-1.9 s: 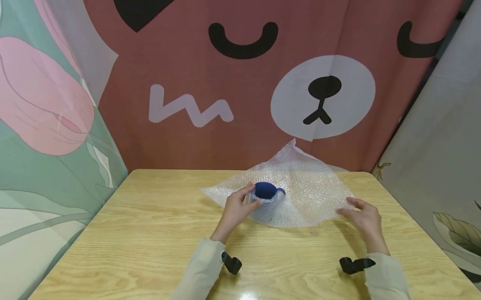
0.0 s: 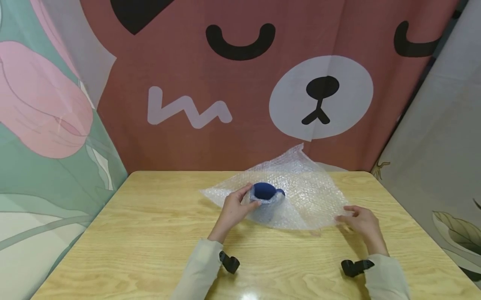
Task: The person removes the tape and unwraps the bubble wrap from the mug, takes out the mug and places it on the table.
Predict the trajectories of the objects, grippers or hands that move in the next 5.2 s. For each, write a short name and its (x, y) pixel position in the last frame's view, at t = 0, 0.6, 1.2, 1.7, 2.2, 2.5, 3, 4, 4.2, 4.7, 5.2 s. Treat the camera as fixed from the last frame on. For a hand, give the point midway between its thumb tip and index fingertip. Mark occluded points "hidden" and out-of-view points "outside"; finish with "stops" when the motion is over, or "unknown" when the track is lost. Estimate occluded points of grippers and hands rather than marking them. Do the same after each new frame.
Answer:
left hand: (258, 193) (258, 193) (257, 188) (253, 184) (255, 186) (255, 188) (255, 190) (252, 187) (250, 187) stops
right hand: (344, 213) (344, 211) (335, 198) (304, 190) (283, 195) (280, 197) (279, 198) (279, 197) (280, 197) (284, 197) (280, 198)

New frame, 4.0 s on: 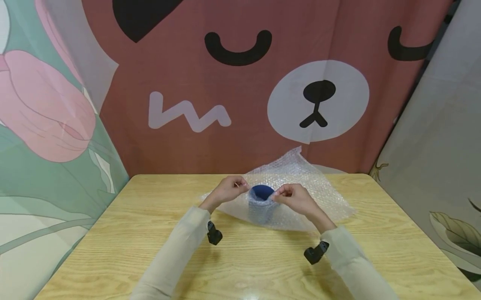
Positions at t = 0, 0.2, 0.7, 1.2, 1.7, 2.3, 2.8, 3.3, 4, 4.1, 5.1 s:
clear bubble wrap sheet: (283, 194) (283, 195) (283, 194) (283, 195) (282, 194) (282, 195) (282, 195) (280, 195) (280, 196) (280, 196) (276, 203)
left hand: (250, 189) (249, 189) (246, 188) (246, 187) (248, 193) (248, 189) (245, 194) (246, 204) (239, 219) (238, 221) (233, 240)
right hand: (277, 199) (278, 198) (282, 199) (278, 199) (274, 202) (276, 198) (275, 201) (274, 208) (271, 220) (272, 222) (277, 241)

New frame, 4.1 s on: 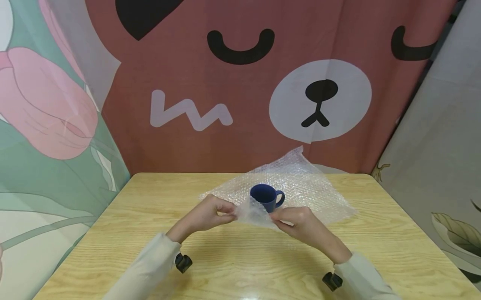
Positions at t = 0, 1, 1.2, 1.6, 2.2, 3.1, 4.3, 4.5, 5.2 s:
clear bubble wrap sheet: (282, 195) (277, 202) (277, 204) (276, 206) (275, 207) stops
left hand: (240, 220) (234, 239) (233, 245) (232, 251) (225, 251) (234, 213) (243, 240) (243, 243) (243, 245)
right hand: (273, 221) (278, 240) (279, 245) (277, 252) (279, 256) (280, 207) (280, 184) (280, 186) (278, 191)

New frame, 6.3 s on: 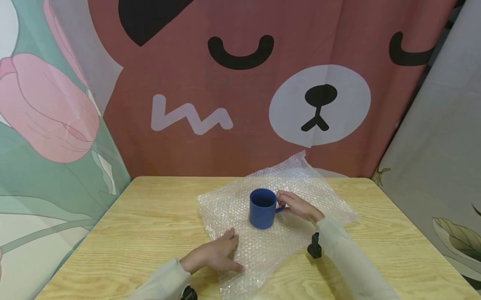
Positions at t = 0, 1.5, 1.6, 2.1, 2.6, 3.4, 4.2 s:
blue mug: (263, 208) (268, 205) (269, 204) (278, 200) (289, 194) (322, 189) (351, 198)
clear bubble wrap sheet: (273, 214) (269, 215) (268, 215) (265, 216) (261, 217) (258, 217) (257, 218)
left hand: (242, 253) (235, 247) (234, 246) (225, 246) (215, 247) (199, 241) (198, 241)
right hand: (281, 201) (287, 197) (289, 197) (298, 194) (312, 189) (348, 186) (379, 200)

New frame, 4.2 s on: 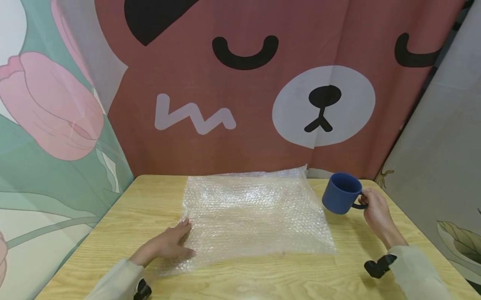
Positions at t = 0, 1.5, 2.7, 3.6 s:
right hand: (367, 195) (355, 191) (353, 192) (352, 187)

